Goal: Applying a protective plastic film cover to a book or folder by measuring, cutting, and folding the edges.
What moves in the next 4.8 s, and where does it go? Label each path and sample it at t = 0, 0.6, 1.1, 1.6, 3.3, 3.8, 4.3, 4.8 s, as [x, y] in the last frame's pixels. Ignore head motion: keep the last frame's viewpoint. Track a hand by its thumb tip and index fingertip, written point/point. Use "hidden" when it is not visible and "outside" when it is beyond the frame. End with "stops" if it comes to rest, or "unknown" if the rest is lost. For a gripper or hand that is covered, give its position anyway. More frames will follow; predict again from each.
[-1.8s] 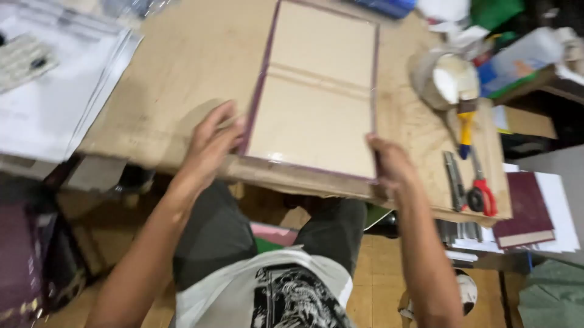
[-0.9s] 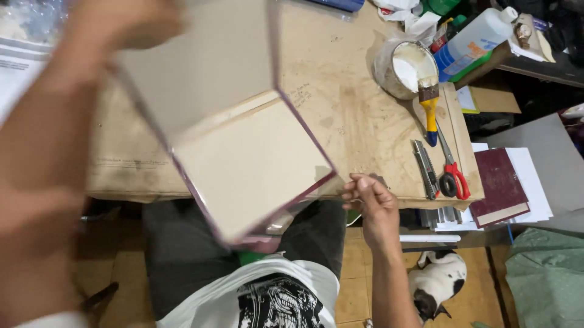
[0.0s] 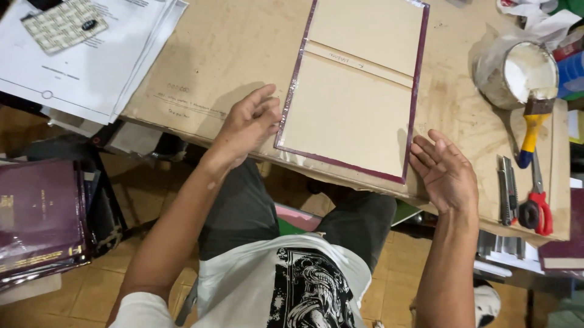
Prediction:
glue brush with yellow and blue handle: [534, 126] [534, 126] [539, 122] [453, 154] [405, 225] [387, 207] [315, 235] [412, 222]
left hand: [279, 110]/[271, 84] [288, 123]/[281, 91] [306, 158]/[309, 153] [309, 155]/[314, 147] [319, 158]/[311, 147] [320, 157]/[311, 144] [302, 111]/[303, 123] [339, 96]/[331, 70]
right hand: [441, 142]/[432, 132] [463, 141]/[456, 131] [551, 118]/[548, 116] [442, 153]/[442, 149] [398, 231]/[392, 226] [340, 216]/[337, 210] [314, 235]/[310, 223] [415, 234]/[414, 215]

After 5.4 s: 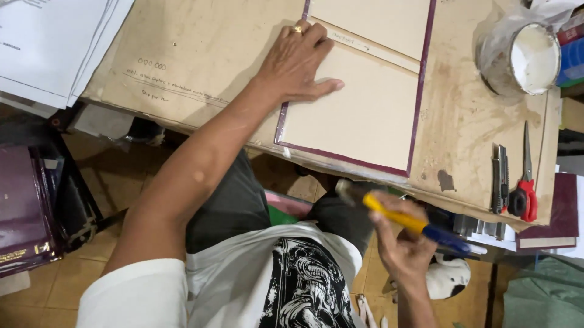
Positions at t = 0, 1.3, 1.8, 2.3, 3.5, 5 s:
glue brush with yellow and blue handle: [400, 216] [277, 203] [308, 171] [359, 218] [469, 212] [541, 106]
left hand: [339, 83]/[327, 46] [347, 87]/[331, 49] [345, 89]/[331, 50] [345, 86]/[333, 45] [342, 84]/[334, 42] [321, 170]/[326, 158]
right hand: [375, 217]/[387, 203] [289, 208]/[272, 210] [291, 191]/[279, 192] [341, 220]/[333, 216] [441, 228]/[425, 211] [547, 107]/[530, 105]

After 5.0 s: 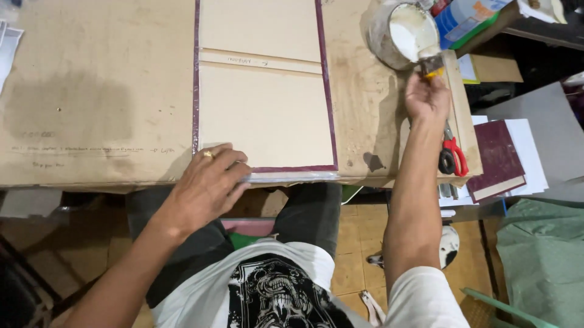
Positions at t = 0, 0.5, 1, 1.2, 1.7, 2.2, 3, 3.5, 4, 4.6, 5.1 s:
maroon book cover with clear plastic film: [261, 63] [261, 63] [261, 63] [261, 63] [261, 63] [261, 63] [261, 63] [261, 63] [261, 63] [241, 64] [229, 53]
glue brush with yellow and blue handle: [433, 73] [422, 87] stops
left hand: [245, 189]/[245, 176] [241, 173]/[236, 169] [295, 181]/[300, 175] [294, 182]/[301, 175] [299, 168]/[304, 168] [165, 141]/[179, 145] [218, 205]/[187, 152] [214, 206]/[177, 153] [215, 208]/[189, 161] [212, 211]/[198, 182] [213, 198]/[217, 194]
right hand: [443, 71]/[431, 73] [338, 168]/[332, 164] [340, 168]/[332, 168] [337, 170]/[331, 169] [316, 172]/[319, 134] [319, 171]/[316, 135] [318, 172]/[315, 134] [317, 171]/[314, 134] [318, 171]/[315, 134] [320, 160]/[316, 124] [312, 96]/[312, 70]

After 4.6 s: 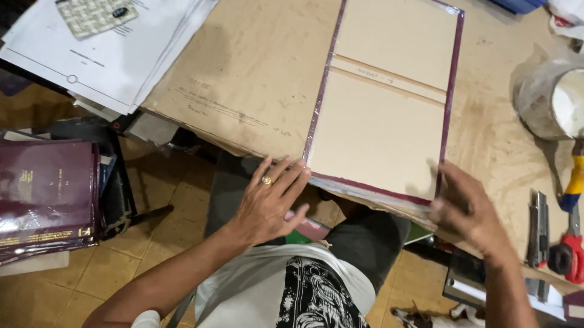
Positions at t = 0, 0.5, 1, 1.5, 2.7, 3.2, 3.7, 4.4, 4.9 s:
maroon book cover with clear plastic film: [388, 80] [381, 66] [356, 115] stops
left hand: [305, 202]/[309, 172] [316, 192]/[323, 191] [371, 198]/[380, 180] [394, 199]/[391, 188] [396, 198]/[393, 186] [388, 199]/[399, 197] [398, 195]/[401, 183] [384, 196]/[381, 193] [390, 192]/[381, 190]
right hand: [431, 200]/[437, 162] [449, 134]/[454, 108] [467, 117]/[464, 101] [427, 211]/[425, 196] [435, 225]/[418, 203] [432, 218]/[434, 209] [437, 210]/[436, 213] [437, 215]/[439, 210] [444, 207]/[444, 210]

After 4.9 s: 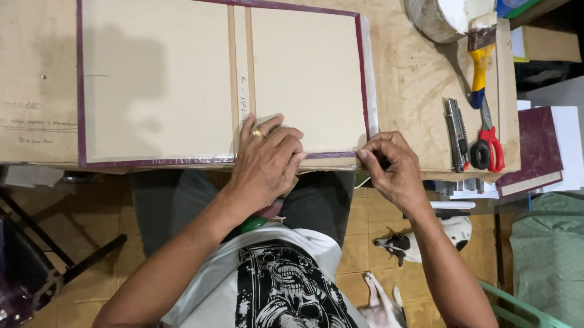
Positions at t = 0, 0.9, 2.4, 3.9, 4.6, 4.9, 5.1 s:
left hand: [302, 156]/[294, 156] [311, 147]/[308, 106] [319, 147]/[309, 98] [333, 151]/[316, 88] [294, 122]/[298, 97] [289, 145]/[271, 99] [282, 140]/[270, 99]
right hand: [361, 151]/[363, 154] [359, 147]/[367, 156] [374, 130]/[376, 133] [366, 136]/[365, 102] [358, 126]/[361, 97] [314, 147]/[340, 89] [290, 147]/[297, 98]

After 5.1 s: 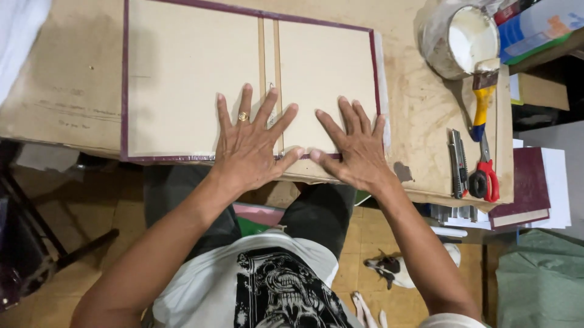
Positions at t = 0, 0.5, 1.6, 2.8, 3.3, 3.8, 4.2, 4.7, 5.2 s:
maroon book cover with clear plastic film: [271, 87] [271, 87] [271, 87] [269, 85] [256, 123] [191, 97] [193, 114] [220, 100] [273, 66]
left hand: [304, 149]/[294, 110] [298, 150]/[291, 113] [297, 141]/[291, 110] [311, 192]/[300, 147] [287, 194]/[295, 169] [120, 145]/[125, 176] [33, 165]/[147, 126] [180, 143]/[182, 151] [201, 144]/[228, 122]
right hand: [308, 156]/[317, 112] [325, 143]/[321, 115] [319, 133]/[320, 107] [390, 129]/[403, 109] [391, 186]/[401, 151] [395, 143]/[386, 149] [396, 131]/[376, 154] [392, 137]/[390, 128] [412, 149]/[407, 137]

